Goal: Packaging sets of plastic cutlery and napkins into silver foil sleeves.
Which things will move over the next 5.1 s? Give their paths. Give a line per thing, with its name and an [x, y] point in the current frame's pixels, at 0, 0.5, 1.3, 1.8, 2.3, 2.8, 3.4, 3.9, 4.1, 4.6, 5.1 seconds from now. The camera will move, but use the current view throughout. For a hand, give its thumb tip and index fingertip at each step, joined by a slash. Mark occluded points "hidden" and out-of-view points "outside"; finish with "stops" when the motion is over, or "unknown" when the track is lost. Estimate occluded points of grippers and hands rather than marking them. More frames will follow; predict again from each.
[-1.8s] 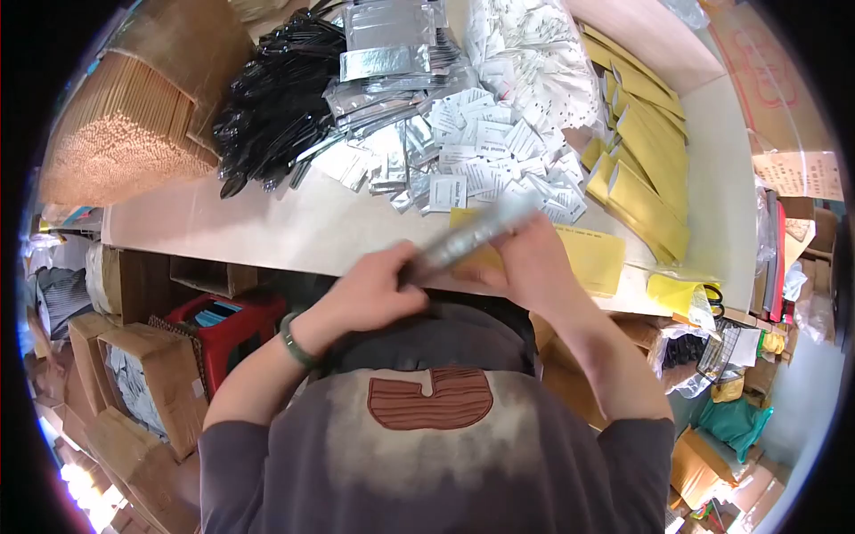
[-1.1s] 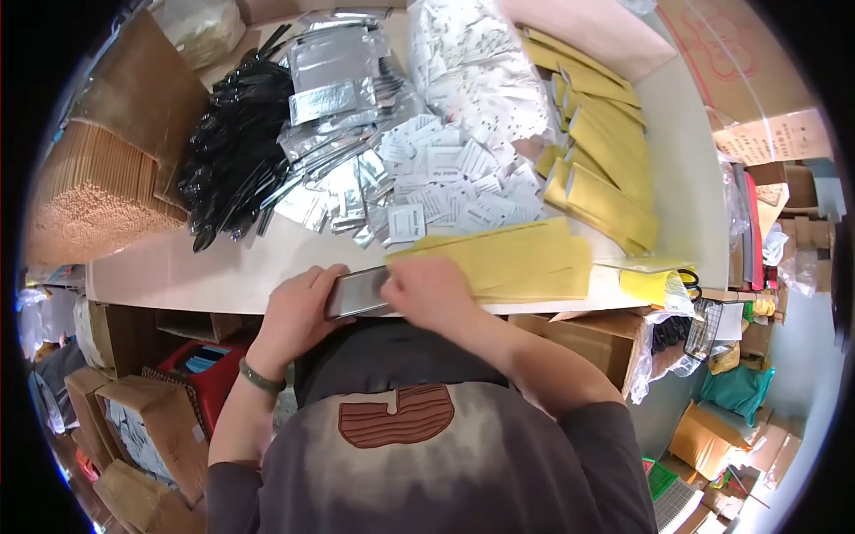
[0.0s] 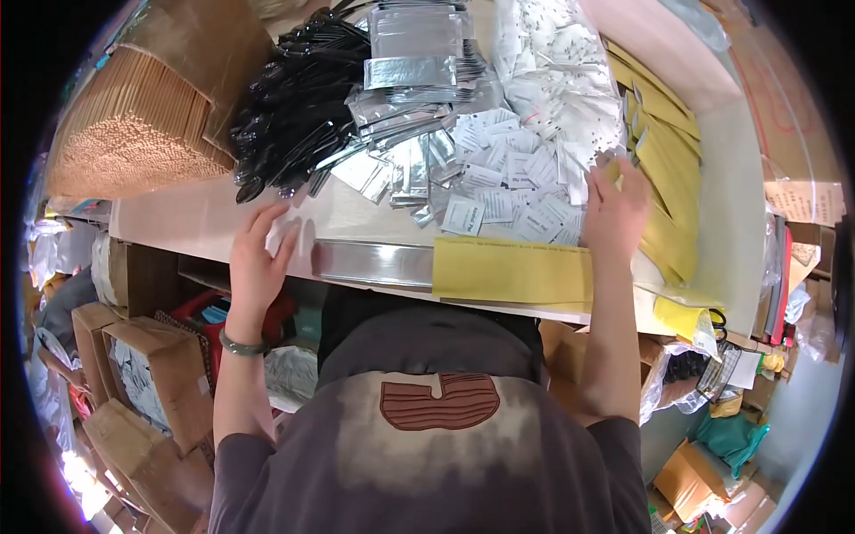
metal loading chute: [378, 262] [378, 262] [378, 262] [378, 262] [378, 262] [378, 262] [405, 251] [445, 240] [474, 245] [429, 257] [409, 266]
yellow paper sleeve: [512, 271] [512, 271] [512, 271] [512, 271] [512, 271] [548, 284] [537, 289] [624, 251] hidden hidden hidden
yellow paper sleeve: hidden hidden hidden hidden hidden hidden hidden [531, 278] [531, 278] [565, 281] [517, 280]
black plastic spoon: hidden hidden [329, 138] [383, 262] [387, 266] [387, 266] [406, 252] hidden hidden hidden hidden
pair of wooden chopsticks: hidden hidden hidden hidden hidden [155, 201] [395, 226] hidden hidden hidden hidden
bunch of white and foil packets: hidden [461, 209] [369, 254] [396, 254] [414, 253] [414, 253] [413, 242] hidden hidden hidden hidden
left hand: [293, 233]/[288, 208] [302, 160]/[304, 139] [316, 134]/[309, 132] [377, 263]/[378, 244] [144, 60]/[134, 68] [168, 241]/[181, 248] [382, 232]/[356, 212] [380, 272]/[370, 236] [426, 318]/[430, 279] [381, 296]/[373, 254] [370, 270]/[372, 223]
right hand: [598, 172]/[602, 164] [472, 204]/[478, 195] [398, 262]/[387, 242] [423, 290]/[400, 263] [444, 292]/[422, 276] [461, 301]/[440, 277] [453, 286]/[455, 253] [531, 249]/[537, 228] [531, 292]/[536, 267] [471, 261]/[485, 270] [564, 183]/[570, 189]

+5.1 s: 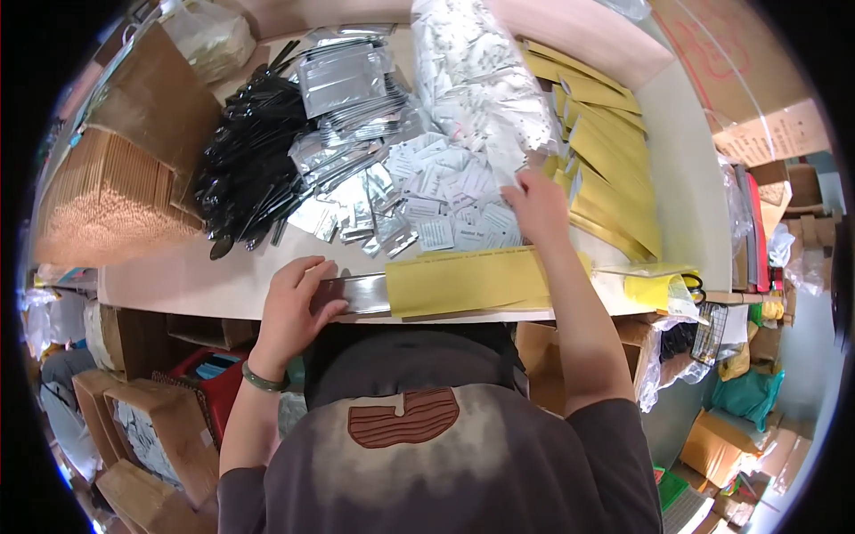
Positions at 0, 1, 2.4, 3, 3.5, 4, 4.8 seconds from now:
metal loading chute: [361, 294] [326, 297] stops
yellow paper sleeve: [470, 282] [470, 282] [470, 282] [470, 282] [470, 282] [470, 282] [493, 279]
black plastic spoon: hidden hidden [274, 254] [300, 289] [344, 308] [339, 282] [339, 282]
bunch of white and foil packets: hidden [347, 132] [343, 254] [320, 295] [354, 277] stops
left hand: [334, 305]/[328, 261] [288, 207]/[286, 188] [271, 268]/[277, 263] [284, 286]/[291, 280] [342, 303]/[334, 292] [113, 177]/[109, 165] [255, 303]/[260, 295]
right hand: [504, 188]/[513, 193] [358, 115]/[358, 112] [356, 249]/[359, 246] [334, 296]/[341, 289] [388, 311]/[393, 291] [397, 307]/[371, 284] [411, 304]/[383, 291]

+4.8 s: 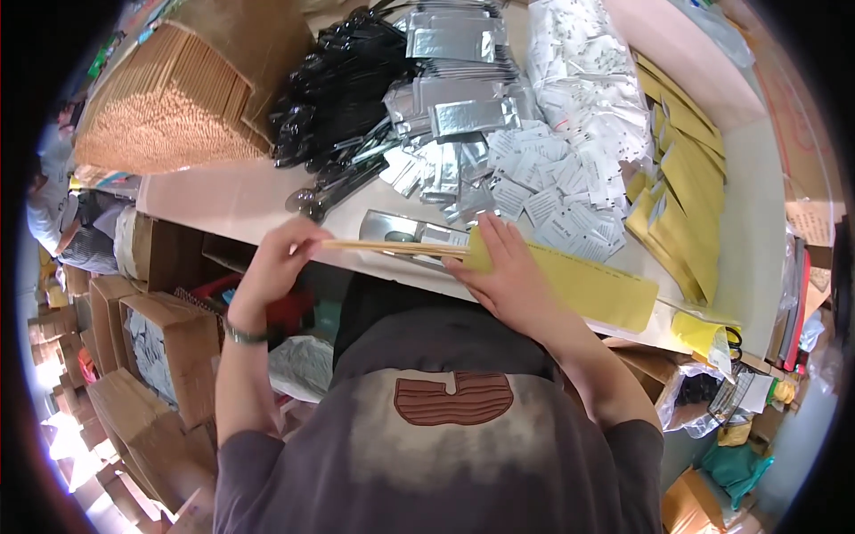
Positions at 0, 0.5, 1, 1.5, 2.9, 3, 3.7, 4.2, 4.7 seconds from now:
metal loading chute: [414, 240] [414, 240] [465, 216] [453, 250] [410, 253] stops
yellow paper sleeve: [569, 282] [564, 290] [689, 251] [687, 245] hidden hidden hidden hidden hidden
yellow paper sleeve: hidden hidden [567, 284] [586, 293] [533, 278] stops
bunch of white and foil packets: hidden hidden hidden hidden hidden hidden [585, 139] [538, 204] [522, 105]
left hand: [308, 243]/[316, 236] [460, 277]/[454, 230] [416, 289]/[413, 256] [400, 285]/[396, 245] [338, 225]/[336, 200] [338, 208]/[340, 188] [326, 191]/[325, 181] [320, 190]/[321, 176] [331, 195]/[328, 182]
right hand: [471, 283]/[449, 262] [467, 284]/[472, 251] [588, 267]/[601, 245] [496, 266]/[512, 272] [551, 221]/[554, 218] [559, 214]/[561, 213] [590, 158]/[593, 155] [547, 219]/[549, 212] [527, 128]/[530, 121]

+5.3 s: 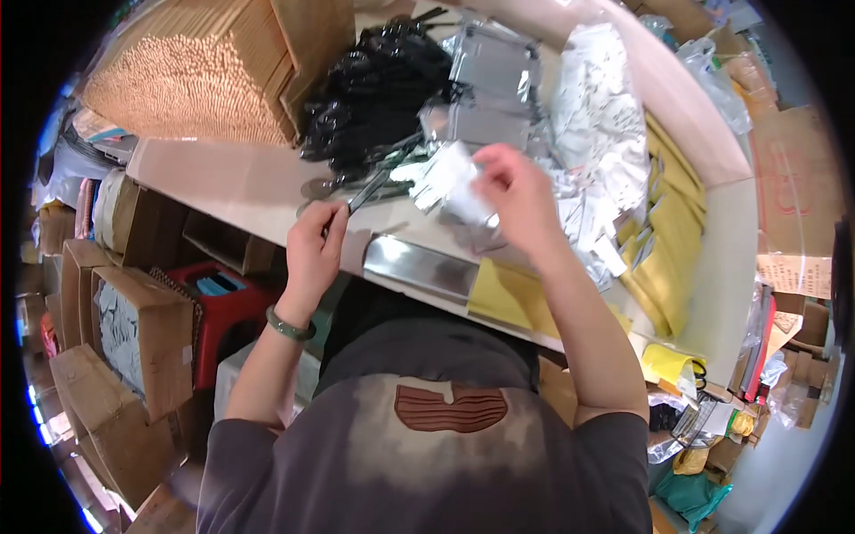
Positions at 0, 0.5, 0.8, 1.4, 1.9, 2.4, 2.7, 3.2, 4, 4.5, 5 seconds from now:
metal loading chute: [419, 268] [419, 268] [419, 268] [419, 268] [419, 268] [442, 272] [461, 240] [466, 272] [424, 269] stops
yellow paper sleeve: [522, 299] [522, 299] [522, 299] [568, 305] [560, 312] [568, 312] [666, 290] [658, 312] stops
black plastic spoon: [370, 188] [400, 236] [419, 265] [419, 265] [419, 265] hidden hidden hidden hidden hidden hidden
black plastic spoon: hidden hidden [346, 202] [346, 202] [346, 202] [346, 202] [346, 202] [346, 202] [372, 193] [385, 212] [377, 193]
pair of wooden chopsticks: hidden hidden hidden [149, 126] [434, 260] hidden hidden hidden hidden hidden hidden
bunch of white and foil packets: [453, 184] [441, 227] [433, 252] [433, 252] hidden hidden hidden hidden hidden hidden hidden
bunch of white and foil packets: hidden hidden hidden hidden hidden hidden hidden hidden [476, 225] [506, 215] [510, 152]
left hand: [348, 215]/[348, 211] [408, 257]/[416, 250] [261, 7]/[249, 14] [167, 167]/[178, 162] [405, 252]/[399, 243] [428, 283]/[446, 237] [420, 297]/[426, 269] [417, 300]/[419, 254] [340, 221]/[347, 199] [366, 232]/[362, 223] [359, 214]/[359, 203]
right hand: [470, 202]/[469, 188] [456, 299]/[446, 275] [453, 302]/[444, 276] [474, 302]/[458, 278] [463, 306]/[458, 274] [479, 306]/[475, 282] [583, 294]/[594, 273] [492, 292]/[507, 302] [509, 226]/[514, 225] [503, 226]/[510, 226] [516, 167]/[518, 159]

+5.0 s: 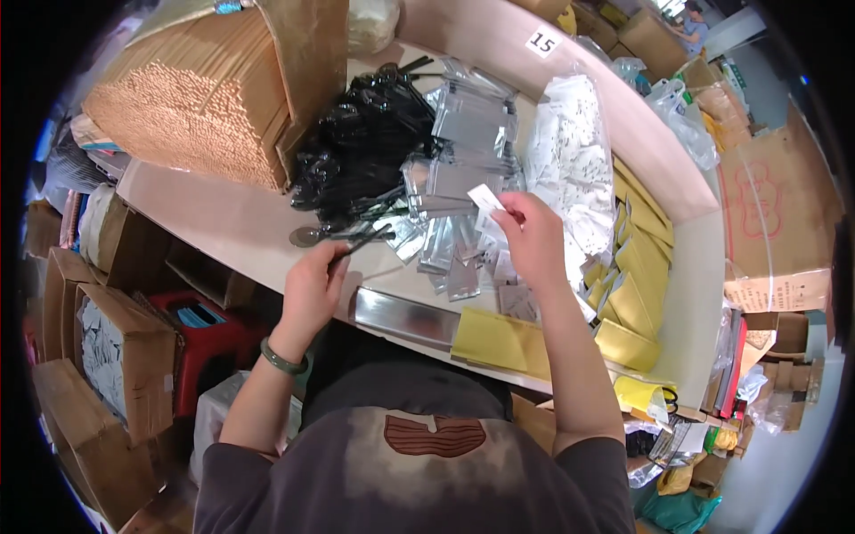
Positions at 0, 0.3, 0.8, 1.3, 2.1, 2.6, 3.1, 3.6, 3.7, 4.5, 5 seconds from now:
metal loading chute: [406, 319] [406, 319] [406, 319] [406, 319] [406, 319] [406, 319] [406, 319] [428, 304] [434, 301] [525, 360] [438, 329]
yellow paper sleeve: [508, 344] [508, 344] [508, 344] [508, 344] [508, 344] [508, 344] [554, 358] [541, 357] [538, 356] [611, 331] [645, 317]
yellow paper sleeve: hidden hidden hidden hidden hidden hidden hidden hidden hidden [582, 368] [550, 357]
black plastic spoon: [361, 243] [358, 244] [354, 250] [344, 253] [396, 293] [396, 293] [396, 293] [421, 306] [426, 303] hidden hidden
bunch of white and foil packets: [486, 203] [463, 209] [459, 146] [399, 291] [416, 297] [416, 297] [416, 297] hidden hidden hidden hidden
left hand: [344, 263]/[343, 251] [339, 275]/[336, 265] [344, 275]/[341, 266] [334, 281]/[334, 265] [269, 30]/[258, 34] [190, 82]/[197, 64] [359, 328]/[369, 328] [401, 281]/[383, 264] [415, 284]/[398, 265] [454, 387]/[474, 355] [381, 348]/[400, 302]
right hand: [491, 220]/[493, 212] [475, 207]/[479, 202] [471, 155]/[474, 154] [421, 297]/[422, 280] [434, 340]/[435, 317] [442, 354]/[440, 319] [470, 355]/[457, 336] [454, 343]/[463, 315] [457, 342]/[467, 315] [503, 368]/[508, 334] [470, 327]/[476, 333]

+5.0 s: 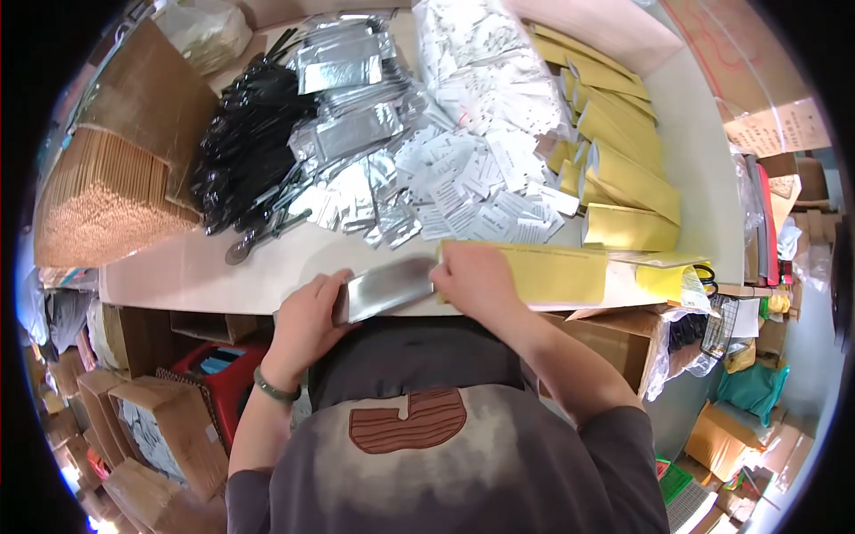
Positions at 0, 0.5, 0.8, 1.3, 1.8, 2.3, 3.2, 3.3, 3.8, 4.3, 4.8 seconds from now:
metal loading chute: [390, 287] [345, 287] stops
yellow paper sleeve: [529, 272] [480, 277] [480, 277] [480, 277] [480, 277] [480, 277] [480, 277] [480, 277] [496, 274] [514, 270] [519, 277]
black plastic spoon: [263, 238] [263, 238] [263, 238] [263, 238] [282, 216] [313, 204] [357, 274] stops
pair of wooden chopsticks: hidden hidden hidden hidden hidden hidden hidden hidden hidden [318, 244] [371, 247]
bunch of white and foil packets: hidden hidden hidden hidden [412, 110] [374, 72] [374, 231] [375, 250] stops
left hand: [354, 326]/[349, 274] [293, 280]/[280, 250] [289, 302]/[281, 284] [321, 334]/[314, 324] [271, 242]/[264, 227] [300, 254]/[291, 240] [203, 199]/[197, 192] [130, 158]/[127, 154] [129, 135]/[134, 134] [243, 292]/[248, 282] [304, 258]/[301, 254]
right hand: [434, 268]/[447, 272] [504, 166]/[515, 160] [469, 190]/[467, 188] [456, 184]/[455, 180] [414, 98]/[418, 81] [383, 100]/[380, 93] [421, 307]/[398, 283] [420, 303]/[397, 283] [428, 296]/[411, 271] [423, 288]/[395, 273] [433, 294]/[419, 263]

